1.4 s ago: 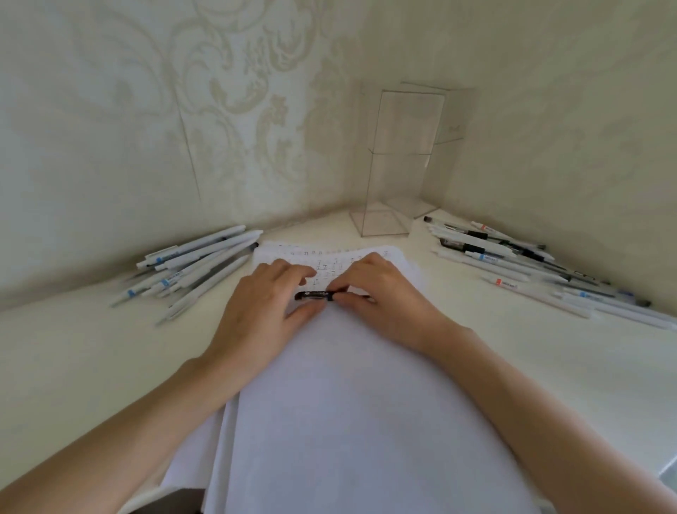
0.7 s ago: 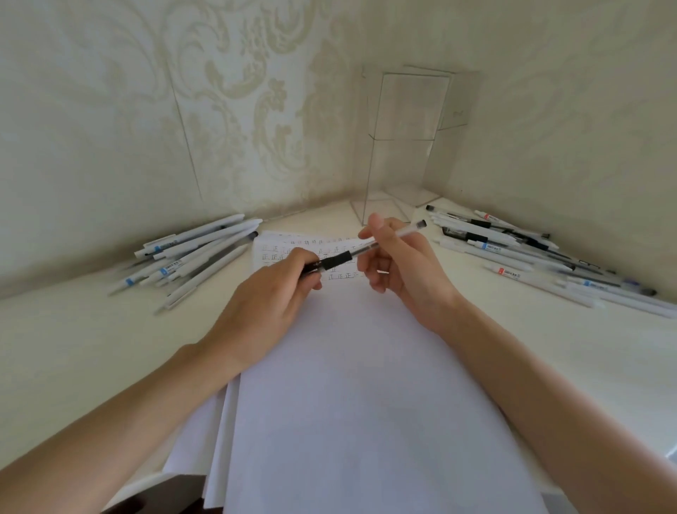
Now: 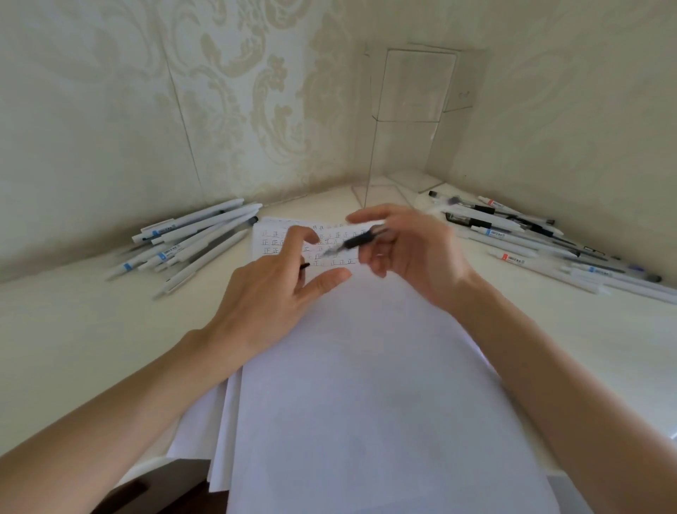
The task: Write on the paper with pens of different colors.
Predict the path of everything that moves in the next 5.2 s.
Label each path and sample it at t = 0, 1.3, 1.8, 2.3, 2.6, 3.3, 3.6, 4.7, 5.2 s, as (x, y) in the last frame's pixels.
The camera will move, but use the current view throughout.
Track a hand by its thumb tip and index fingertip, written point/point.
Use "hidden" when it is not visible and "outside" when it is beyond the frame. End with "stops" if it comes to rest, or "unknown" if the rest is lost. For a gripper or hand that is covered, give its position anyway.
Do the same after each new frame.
clear pen with black grip: (381, 231) (438, 219) (434, 220) (446, 223) (438, 217) (406, 225) (265, 175) (195, 230) (195, 230)
pen cap with black clip: (304, 266) hidden hidden (344, 243) (343, 252) (349, 255) (228, 203) (155, 252) (155, 252)
white pen with blue label: (495, 244) (495, 244) (495, 244) (495, 244) (495, 244) (495, 244) (495, 244) (460, 216) (475, 216)
left hand: (345, 268)/(317, 243) (399, 301)/(400, 263) (398, 302)/(401, 264) (349, 252)/(347, 242) (353, 256)/(346, 266) (367, 255)/(355, 268) (239, 200)/(243, 187) (382, 291)/(393, 260) (382, 290)/(393, 262)
right hand: (379, 222)/(350, 225) (396, 237)/(408, 240) (394, 238)/(408, 241) (384, 213)/(400, 223) (411, 193)/(403, 223) (373, 193)/(377, 232) (364, 224)/(364, 226) (463, 218)/(462, 214) (419, 208)/(449, 235)

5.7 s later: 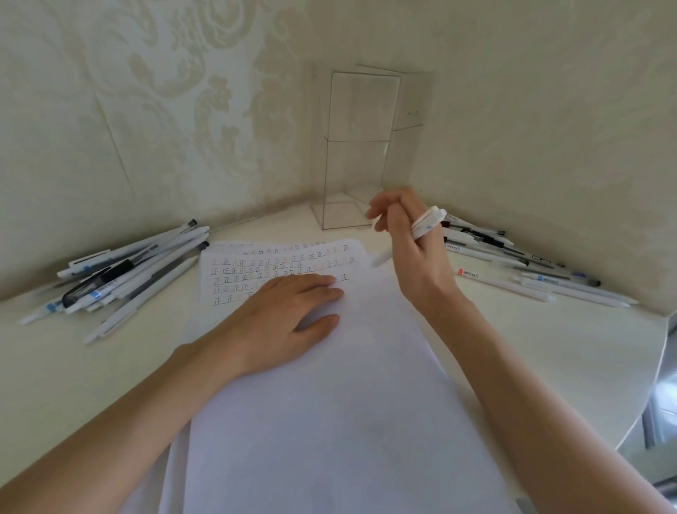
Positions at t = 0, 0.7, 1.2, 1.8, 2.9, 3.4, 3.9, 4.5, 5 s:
white pen with blue label: (413, 233) (396, 239) (398, 236) (399, 235) (338, 278) (169, 207) (88, 271) stops
white pen with red label: (500, 284) (500, 284) (500, 284) (500, 284) (500, 284) (500, 284) (500, 284) (442, 235) (359, 259)
left hand: (338, 316)/(349, 286) (343, 319)/(362, 286) (343, 319)/(362, 285) (343, 317)/(363, 283) (355, 333)/(353, 292) (138, 252)/(157, 222) (348, 317)/(357, 287) (342, 319)/(354, 289) (303, 276)/(306, 269)
right hand: (394, 208)/(371, 213) (357, 256)/(373, 257) (359, 256)/(379, 256) (359, 257)/(379, 258) (328, 251)/(322, 232) (328, 243)/(325, 204) (405, 241)/(390, 229) (411, 230)/(408, 233) (336, 258)/(323, 244)

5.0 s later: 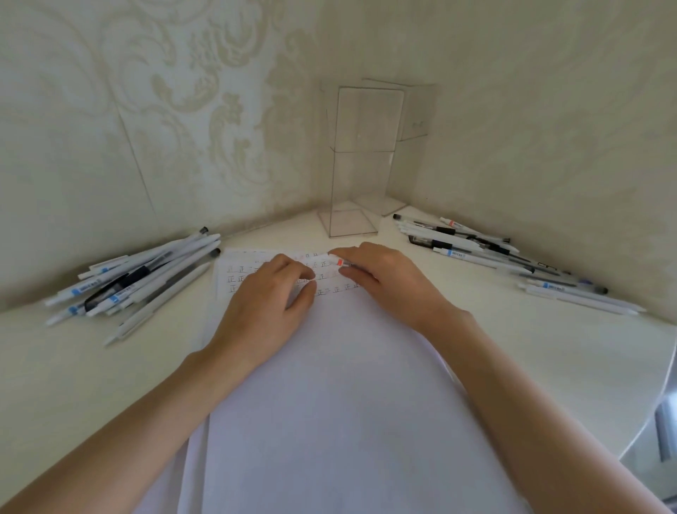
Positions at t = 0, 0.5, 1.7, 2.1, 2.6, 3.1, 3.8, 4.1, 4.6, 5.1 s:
white pen with red label: (365, 265) (393, 254) (413, 244) (412, 243) (414, 242) (423, 255) (353, 283) (230, 223) (122, 268) (122, 268)
white pen with blue label: (583, 294) (583, 294) (583, 294) (583, 294) (583, 294) (583, 294) (583, 294) (583, 294) (583, 294) (542, 288)
left hand: (310, 281)/(313, 274) (315, 286)/(321, 285) (370, 331)/(390, 302) (370, 331)/(388, 302) (371, 332)/(390, 301) (376, 326)/(374, 294) (369, 330)/(369, 293) (203, 245)/(224, 240) (273, 277)/(283, 269) (403, 342)/(408, 301)
right hand: (343, 264)/(330, 251) (345, 254)/(368, 270) (369, 263)/(387, 268) (372, 266)/(392, 268) (371, 266)/(388, 270) (368, 243)/(382, 253) (345, 254)/(339, 237) (339, 257)/(331, 215) (366, 250)/(353, 236) (531, 275)/(542, 255)

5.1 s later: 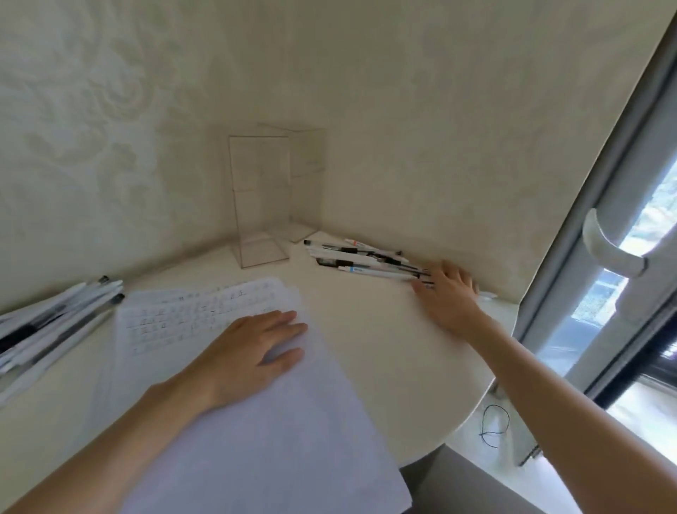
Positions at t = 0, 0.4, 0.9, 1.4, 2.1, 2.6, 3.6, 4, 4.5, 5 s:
white pen with red label: (455, 293) (391, 294) (372, 296) (367, 285) (183, 284) (182, 305) (176, 304) (178, 302) (174, 305) (166, 325)
white pen with blue label: (420, 289) (399, 289) (370, 287) stops
left hand: (298, 352)/(312, 316) (295, 354)/(310, 315) (242, 374)/(268, 352) (243, 378)/(265, 362) (98, 438)/(136, 398) (81, 443)/(137, 383) (92, 439)/(142, 382) (91, 442)/(140, 381) (93, 441)/(141, 386) (85, 433)/(119, 367)
right hand: (415, 279)/(424, 262) (358, 283)/(384, 266) (377, 300)/(371, 289) (368, 293)/(365, 289) (136, 304)/(174, 285) (134, 315)/(156, 330) (151, 329)/(164, 329) (153, 327)/(166, 328) (147, 332)/(160, 333) (113, 324)/(132, 323)

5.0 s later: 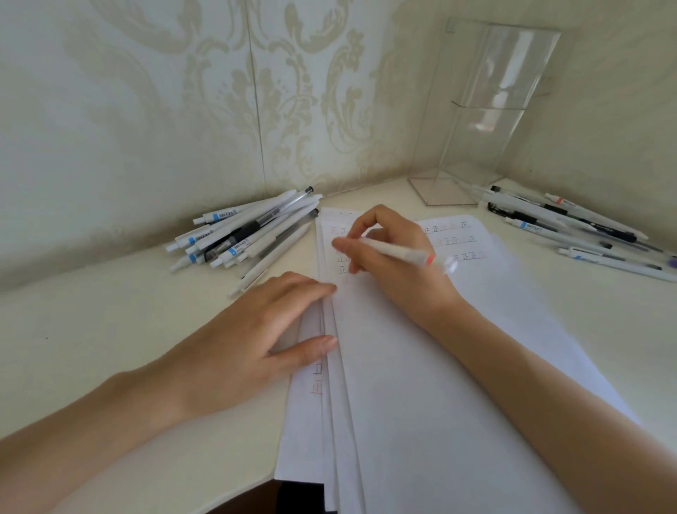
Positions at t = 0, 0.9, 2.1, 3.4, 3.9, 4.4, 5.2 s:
white pen with red label: (402, 253) (218, 195) (208, 225) stops
white pen with blue label: (618, 264) (618, 264) (624, 262) (421, 228) (447, 226) (436, 231) (430, 235)
left hand: (338, 347)/(349, 286) (203, 229)/(222, 221) (439, 347)/(446, 319) (412, 368)/(419, 318) (395, 351)/(399, 323) (394, 352)/(398, 322) (390, 346)/(398, 325)
right hand: (336, 239)/(352, 242) (337, 231)/(330, 189) (581, 240)/(572, 239) (370, 228)/(380, 238) (385, 253)/(403, 256) (377, 256)/(399, 262) (372, 261)/(394, 264)

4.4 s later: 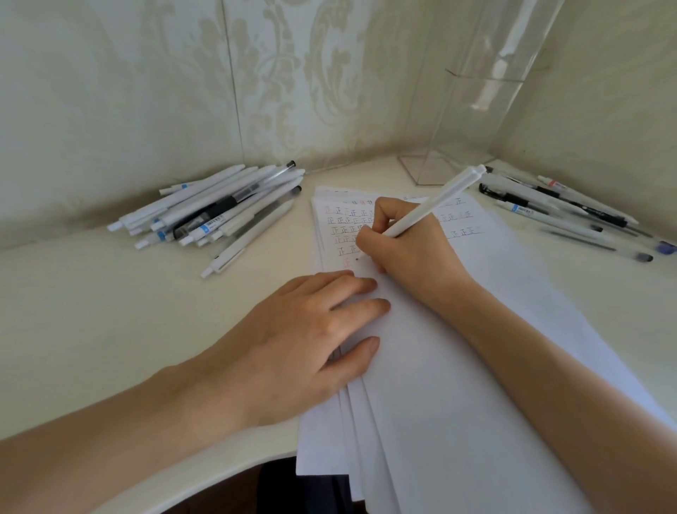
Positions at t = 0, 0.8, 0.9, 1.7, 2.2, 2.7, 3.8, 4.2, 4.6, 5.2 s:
white pen with blue label: (425, 209) (420, 212) (424, 205) (376, 261) outside outside hidden hidden hidden hidden
slim clear pen with black end: (594, 244) (594, 244) (594, 244) (594, 244) (594, 244) (594, 244) (597, 249) (502, 227) (386, 219) (397, 244)
left hand: (377, 337)/(383, 306) (372, 331)/(382, 308) (372, 331)/(380, 308) (376, 324)/(386, 267) outside outside (584, 354)/(549, 311) (478, 249)/(446, 214) (354, 244)/(341, 246) (367, 254)/(337, 249)
right hand: (362, 236)/(385, 242) (357, 241)/(380, 244) (362, 238)/(388, 241) (354, 215)/(342, 197) (605, 226)/(602, 193) outside (605, 245)/(595, 238) (519, 227)/(497, 220) (393, 209)/(403, 214) (391, 230)/(370, 242)

